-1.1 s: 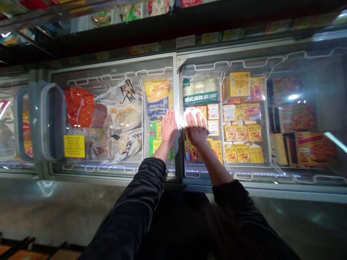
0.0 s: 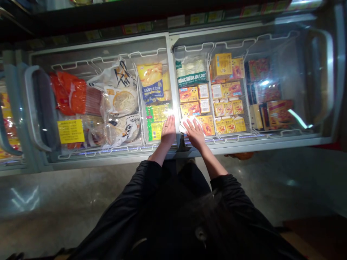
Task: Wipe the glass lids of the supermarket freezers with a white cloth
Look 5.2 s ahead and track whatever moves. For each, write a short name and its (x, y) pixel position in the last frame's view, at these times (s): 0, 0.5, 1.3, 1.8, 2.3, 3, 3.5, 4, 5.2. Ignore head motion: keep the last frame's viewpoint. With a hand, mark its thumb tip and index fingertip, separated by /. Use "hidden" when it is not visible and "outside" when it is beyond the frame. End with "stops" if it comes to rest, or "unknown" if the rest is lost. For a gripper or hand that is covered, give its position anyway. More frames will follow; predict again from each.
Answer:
white cloth: (189, 126) (188, 127) (195, 135) (195, 140) (194, 145) (213, 150) (193, 149) (197, 140) (201, 124)
left hand: (174, 127)/(176, 116) (177, 139)/(178, 129) (175, 139)/(175, 127) (175, 139)/(175, 127) (174, 138)/(175, 126) (175, 138)/(175, 126) (175, 138)/(175, 127) (176, 139)/(176, 127) (187, 112)/(187, 101)
right hand: (187, 132)/(183, 123) (185, 134)/(181, 125) (194, 141)/(184, 137) (197, 148)/(186, 144) (192, 151)/(183, 148) (204, 155)/(202, 146) (188, 156)/(183, 149) (192, 148)/(188, 140) (197, 127)/(191, 118)

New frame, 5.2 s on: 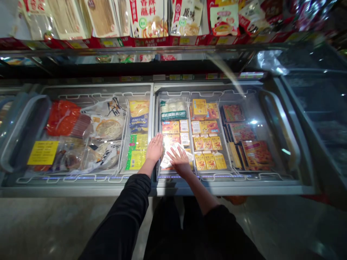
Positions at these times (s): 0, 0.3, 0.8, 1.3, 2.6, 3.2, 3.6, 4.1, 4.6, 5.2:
white cloth: (175, 157) (187, 166) (179, 164) (174, 146) (175, 140) (174, 136) (174, 125) (178, 123) (179, 127) (175, 115)
left hand: (161, 144)/(164, 134) (161, 145)/(164, 134) (161, 145)/(163, 135) (157, 144)/(163, 135) (156, 143)/(162, 134) (156, 127)/(158, 118) (156, 128)/(159, 118) (154, 129)/(159, 117) (154, 129)/(159, 118) (154, 130)/(158, 120)
right hand: (172, 160)/(165, 150) (184, 171)/(178, 163) (175, 168)/(169, 160) (170, 151)/(167, 142) (171, 146)/(166, 138) (170, 142)/(166, 134) (169, 129)/(168, 122) (174, 126)/(172, 120) (174, 131)/(171, 124) (171, 119)/(168, 114)

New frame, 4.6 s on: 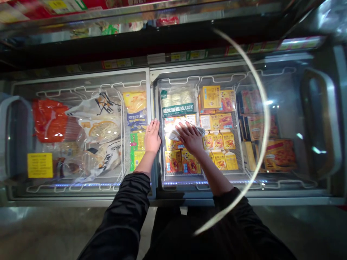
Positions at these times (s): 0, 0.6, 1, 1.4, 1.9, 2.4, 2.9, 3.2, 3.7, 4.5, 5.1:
white cloth: (185, 131) (179, 115) (178, 109) (185, 118) (180, 115) (174, 88) (180, 84) (172, 87) (175, 87) (182, 104) (182, 90)
left hand: (155, 134)/(160, 119) (155, 135)/(159, 122) (156, 133)/(159, 122) (156, 127)/(161, 118) (160, 110)/(163, 101) stops
right hand: (179, 136)/(175, 127) (174, 122)/(170, 114) (171, 117)/(169, 106) (180, 124)/(176, 114) (175, 122)/(171, 112) (167, 94)/(166, 85) (173, 86)/(173, 78) (166, 95)/(163, 88) (167, 92)/(165, 84) (174, 111)/(169, 103) (175, 97)/(172, 89)

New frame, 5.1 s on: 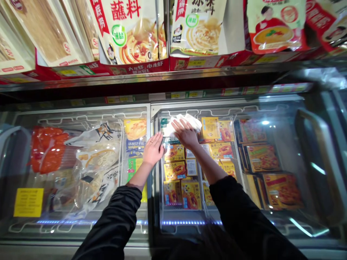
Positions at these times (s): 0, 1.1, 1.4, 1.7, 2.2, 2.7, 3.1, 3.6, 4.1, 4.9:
white cloth: (182, 125) (197, 113) (209, 122) (205, 112) (211, 114) (213, 118) (210, 113) (216, 111) (227, 113) (228, 111)
left hand: (161, 145)/(164, 135) (184, 133)/(187, 119) (183, 133)/(184, 124) (183, 134)/(184, 123) (183, 134)/(185, 121) (183, 133)/(183, 123) (183, 133)/(182, 124) (191, 135)/(190, 123) (207, 136)/(207, 123) (207, 136)/(206, 124)
right hand: (175, 132)/(172, 124) (189, 117)/(187, 109) (200, 128)/(196, 119) (196, 117)/(194, 107) (203, 119)/(201, 110) (206, 124)/(201, 118) (203, 119)/(197, 112) (208, 117)/(205, 108) (219, 119)/(215, 110) (220, 116)/(216, 108)

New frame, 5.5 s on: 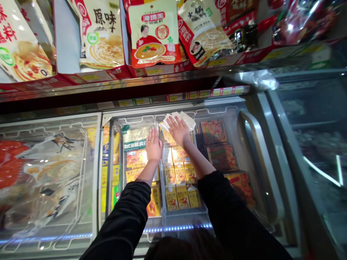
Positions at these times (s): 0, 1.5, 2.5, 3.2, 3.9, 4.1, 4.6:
white cloth: (178, 122) (175, 122) (186, 120) (187, 118) (195, 122) (191, 115) (204, 122)
left hand: (158, 140)/(157, 129) (181, 128)/(185, 119) (194, 124)/(195, 115) (196, 123)/(196, 114) (203, 124)/(205, 116) (196, 116)/(193, 106) (212, 129)/(214, 120)
right hand: (170, 128)/(167, 119) (189, 130)/(193, 118) (208, 129)/(210, 118) (210, 129)/(208, 119) (238, 120)/(233, 111) stops

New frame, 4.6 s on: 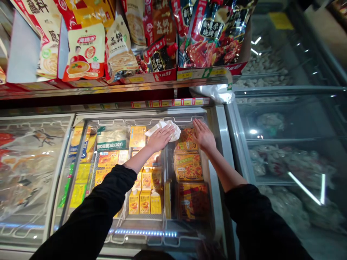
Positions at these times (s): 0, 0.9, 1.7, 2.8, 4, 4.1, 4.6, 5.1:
white cloth: (164, 131) (183, 119) (197, 120) (199, 122) (210, 124) (206, 126) (209, 129) (188, 128)
left hand: (170, 137)/(175, 129) (191, 123)/(195, 115) (207, 124)/(213, 119) (207, 123)/(210, 120) (214, 126)/(222, 123) (211, 129)/(215, 129) (213, 131)/(211, 135) (195, 140)/(201, 135)
right hand: (194, 132)/(192, 121) (202, 128)/(204, 117) (208, 129)/(216, 114) (220, 142)/(221, 129) (221, 144)/(221, 131) (221, 144)/(221, 131) (222, 144)/(222, 132) (213, 145)/(211, 132)

